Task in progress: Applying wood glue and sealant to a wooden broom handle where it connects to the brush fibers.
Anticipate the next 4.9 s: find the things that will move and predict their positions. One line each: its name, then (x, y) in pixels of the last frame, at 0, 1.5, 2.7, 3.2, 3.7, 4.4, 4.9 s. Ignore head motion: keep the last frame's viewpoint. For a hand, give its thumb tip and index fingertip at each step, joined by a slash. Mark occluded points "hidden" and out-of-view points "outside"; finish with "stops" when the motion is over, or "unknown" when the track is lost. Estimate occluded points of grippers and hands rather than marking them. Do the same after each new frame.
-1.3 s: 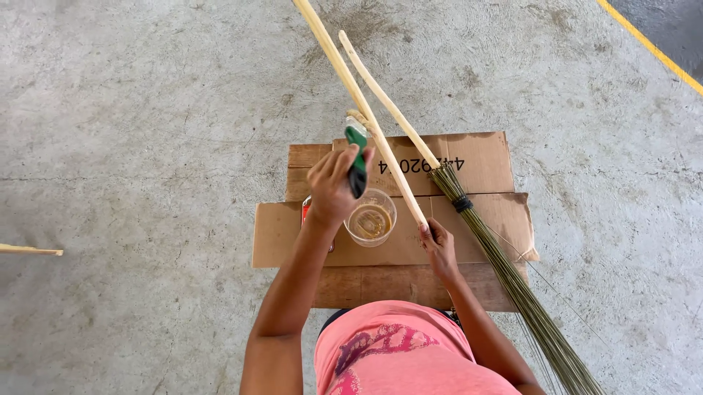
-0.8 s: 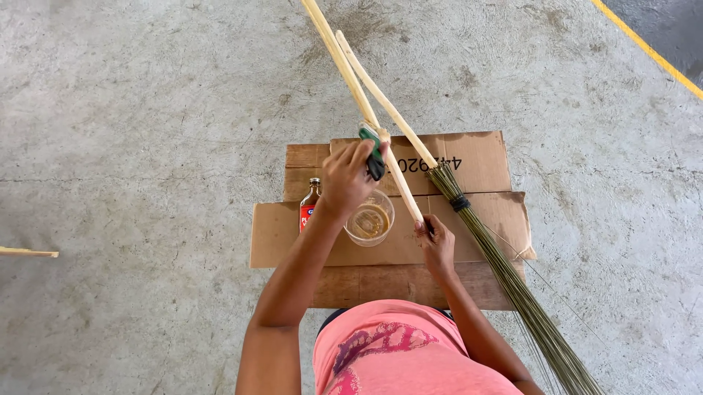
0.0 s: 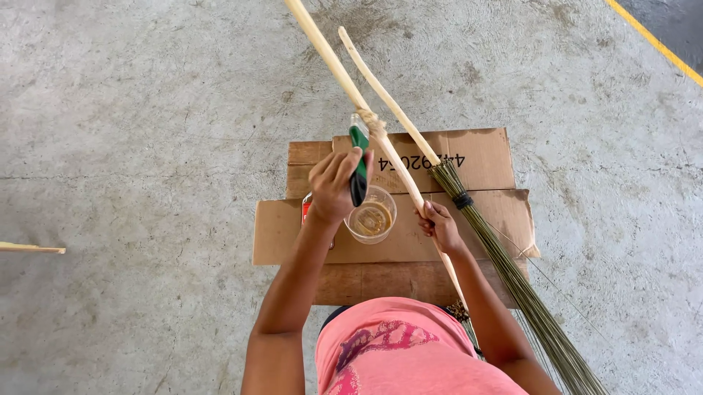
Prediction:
green and black paintbrush: (359, 148) (359, 131) (344, 122) (373, 143) (380, 160) (374, 164) (383, 175)
left hand: (370, 154)/(363, 151) (376, 146)/(367, 141) (350, 130)/(346, 129) (382, 152)/(377, 154) (392, 170)/(384, 172) (383, 173)/(376, 176) (391, 181)/(384, 184)
right hand: (428, 200)/(417, 213) (423, 196)/(411, 212) (421, 200)/(411, 221) (419, 200)/(409, 220) (419, 199)/(405, 218) (408, 207)/(402, 206) (406, 207)/(405, 200)

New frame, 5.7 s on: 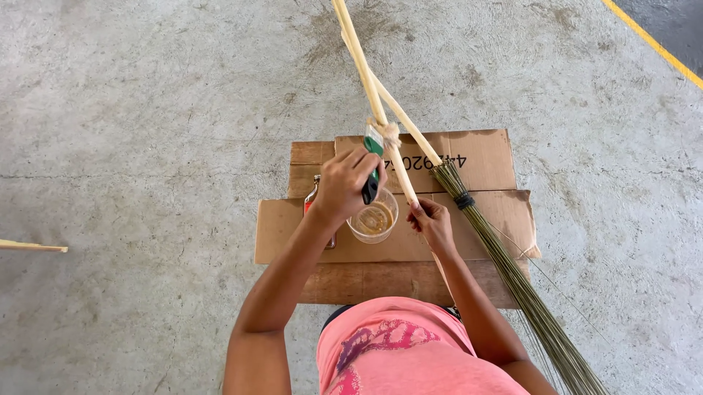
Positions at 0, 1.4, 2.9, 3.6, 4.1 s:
green and black paintbrush: (373, 155) (357, 141) (380, 219) (375, 210) (335, 188)
left hand: (383, 164)/(376, 168) (365, 147)/(360, 150) (385, 226)/(375, 225) (379, 209)/(373, 209) (322, 186)/(325, 184)
right hand: (413, 204)/(407, 205) (421, 202)/(412, 216) (415, 210)/(410, 223) (419, 213)/(411, 224) (427, 216)/(419, 217)

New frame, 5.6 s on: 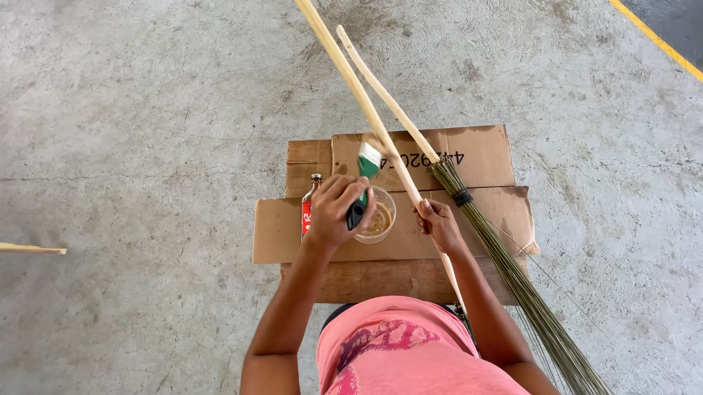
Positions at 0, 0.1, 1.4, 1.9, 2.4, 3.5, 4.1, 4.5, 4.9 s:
green and black paintbrush: (366, 176) (353, 171) (358, 172) (371, 176) (379, 188) (371, 176) (377, 183) (374, 193) (377, 182)
left hand: (370, 189)/(365, 184) (360, 190)/(356, 185) (364, 193)/(362, 186) (373, 191)/(371, 184) (384, 203)/(379, 198) (376, 187)/(372, 183) (384, 198)/(380, 191) (375, 202)/(371, 198) (383, 195)/(379, 189)
right hand: (424, 199)/(415, 212) (425, 198)/(415, 212) (421, 187)/(414, 197) (420, 182)/(409, 195) (420, 183)/(408, 197) (415, 190)/(403, 202) (412, 188)/(399, 203) (413, 190)/(400, 205) (413, 189)/(403, 199)

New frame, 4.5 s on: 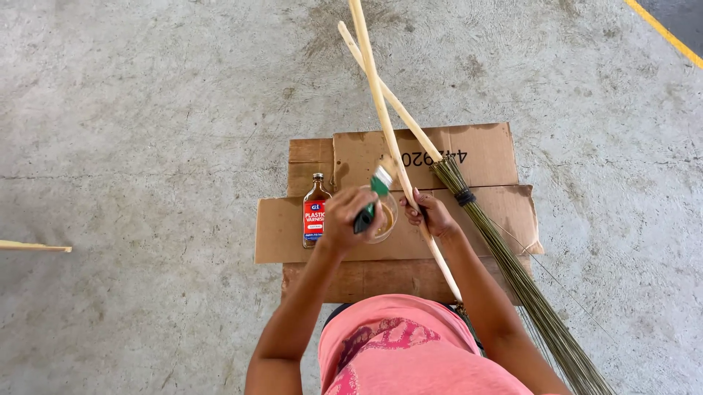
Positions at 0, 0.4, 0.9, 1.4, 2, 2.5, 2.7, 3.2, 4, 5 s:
green and black paintbrush: (377, 192) (380, 181) (364, 180) (340, 177) (375, 179) (365, 173) (384, 201) (364, 170) (376, 170) (369, 194)
stick broom with wooden handle: (405, 182) (406, 184) (405, 184) (405, 185) (402, 186) (402, 186) (402, 188) (401, 186) (403, 189) (427, 181)
left hand: (378, 201)/(374, 197) (386, 194)/(382, 188) (362, 194)/(355, 182) (341, 189)/(339, 189) (369, 176)/(368, 182) (369, 186)/(366, 186) (385, 206)/(380, 209) (374, 180)/(368, 179) (383, 178)/(377, 178) (361, 202)/(358, 204)
right hand: (417, 188)/(403, 203) (416, 188)/(407, 198) (416, 191)/(407, 198) (415, 190)/(407, 197) (413, 191)/(405, 196) (412, 191)/(404, 196) (417, 188)/(407, 197) (413, 195)/(407, 199) (413, 232)/(414, 205) (431, 192)/(424, 188)

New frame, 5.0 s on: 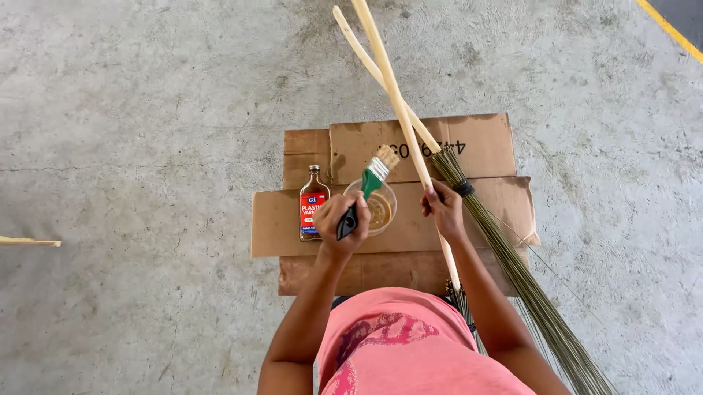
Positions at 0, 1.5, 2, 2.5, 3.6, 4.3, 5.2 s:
green and black paintbrush: (367, 189) (376, 182) (382, 187) (367, 160) (354, 188) (373, 204) (376, 201)
stick broom with wooden handle: (424, 176) (406, 175) (406, 175) (405, 175) (414, 175) (406, 179) (428, 173)
left hand: (359, 197)/(356, 199) (380, 194)/(377, 194) (383, 199)/(378, 200) (375, 170)/(371, 171) (354, 175)/(347, 180) (370, 213)/(363, 209) (369, 208)/(364, 206)
right hand: (428, 186)/(421, 183) (414, 180)/(403, 187) (414, 182)/(404, 187) (411, 180)/(402, 188) (415, 184)/(411, 180) (418, 231)/(421, 213) (436, 209)/(436, 195)

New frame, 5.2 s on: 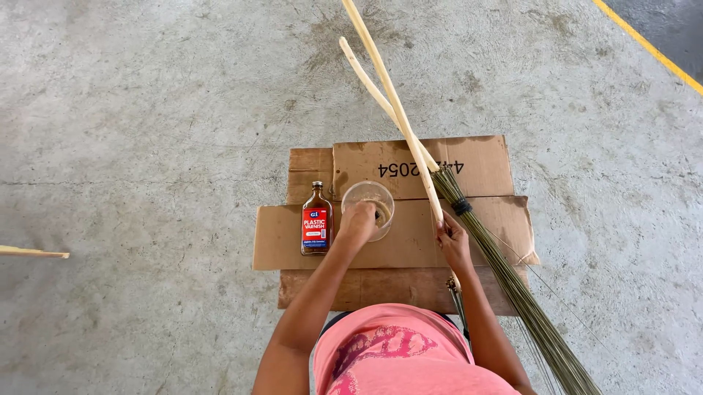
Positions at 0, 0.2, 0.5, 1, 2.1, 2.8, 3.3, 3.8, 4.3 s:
green and black paintbrush: (378, 214) (378, 217) (379, 218) (375, 232) (327, 184) (360, 171) (364, 181) (364, 183) (346, 178)
stick broom with wooden handle: (428, 187) (424, 188) (425, 188) (426, 187) (421, 186) (410, 188) (409, 189) stops
clear plastic cup of varnish: (368, 211) (369, 212) (370, 225) (373, 234) stops
left hand: (370, 220)/(366, 219) (371, 225)/(367, 220) (376, 226)/(370, 226) (376, 239)/(368, 234) (308, 190)/(303, 190) (359, 175)/(351, 177) (367, 188)/(360, 190) (366, 188)/(358, 191) (346, 184)/(340, 192)
right hand: (437, 222)/(437, 208) (432, 226)/(433, 213) (433, 226)/(432, 212) (435, 224)/(434, 212) (430, 204)/(424, 218) (428, 209)/(420, 229) (421, 211)/(417, 226) (424, 213)/(413, 224) (418, 218)/(411, 225)

